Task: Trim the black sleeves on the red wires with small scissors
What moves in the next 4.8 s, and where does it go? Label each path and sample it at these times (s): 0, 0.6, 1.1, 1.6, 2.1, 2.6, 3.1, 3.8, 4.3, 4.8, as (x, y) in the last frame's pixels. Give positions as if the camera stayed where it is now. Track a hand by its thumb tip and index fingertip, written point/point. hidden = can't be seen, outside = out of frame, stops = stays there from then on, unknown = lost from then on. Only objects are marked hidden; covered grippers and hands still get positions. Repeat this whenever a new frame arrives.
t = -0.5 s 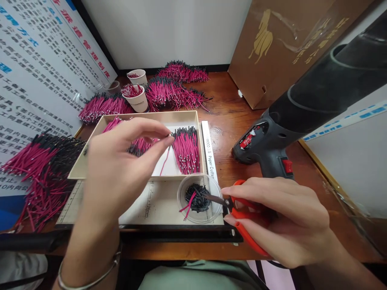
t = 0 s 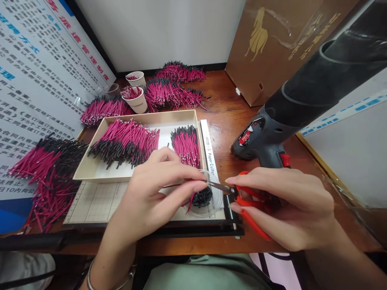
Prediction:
red wire with black sleeve: (178, 184) (180, 188) (184, 188) (185, 185) stops
left hand: (202, 175)/(205, 185) (203, 183)/(204, 190) (202, 181)/(211, 191) (196, 179)/(209, 191) (197, 179)/(209, 191) (197, 178)/(206, 194) (200, 178)/(208, 193) (200, 180)/(209, 194) (199, 180)/(208, 193) (196, 180)/(208, 194)
right hand: (237, 192)/(227, 188) (229, 194)/(226, 191) (227, 194)/(223, 188) (228, 193)/(223, 187) (228, 196)/(220, 189) (233, 195)/(225, 189) (233, 197)/(223, 191) (233, 197)/(223, 191) (230, 197)/(222, 191) (232, 200)/(225, 192)

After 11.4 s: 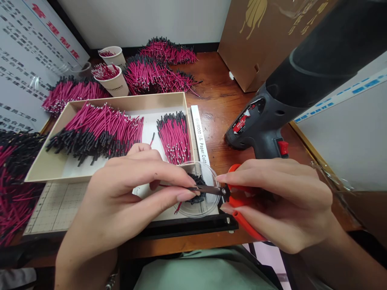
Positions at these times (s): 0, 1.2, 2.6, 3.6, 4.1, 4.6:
left hand: (186, 179)/(194, 191) (189, 178)/(192, 190) (194, 179)/(199, 194) (190, 180)/(199, 195) (190, 180)/(200, 196) (190, 183)/(199, 196)

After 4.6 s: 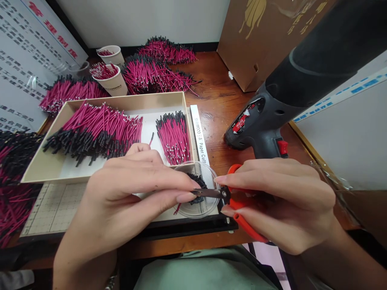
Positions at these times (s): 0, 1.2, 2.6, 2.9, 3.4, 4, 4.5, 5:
left hand: (190, 184)/(199, 196) (194, 180)/(196, 193) (188, 180)/(196, 196) (192, 182)/(196, 197) (191, 179)/(196, 195) (190, 178)/(194, 195) (194, 175)/(196, 191) (189, 171)/(195, 190)

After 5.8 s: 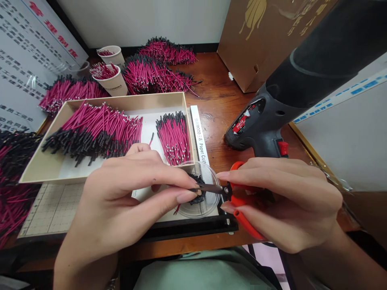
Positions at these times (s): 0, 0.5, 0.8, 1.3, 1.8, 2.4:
red wire with black sleeve: (175, 187) (175, 186) (175, 187) (175, 187) (176, 187) (168, 172)
left hand: (196, 212)/(199, 203) (189, 179)/(201, 194) (187, 178)/(202, 194) (191, 182)/(199, 193) (188, 177)/(196, 190) (177, 166)/(184, 176)

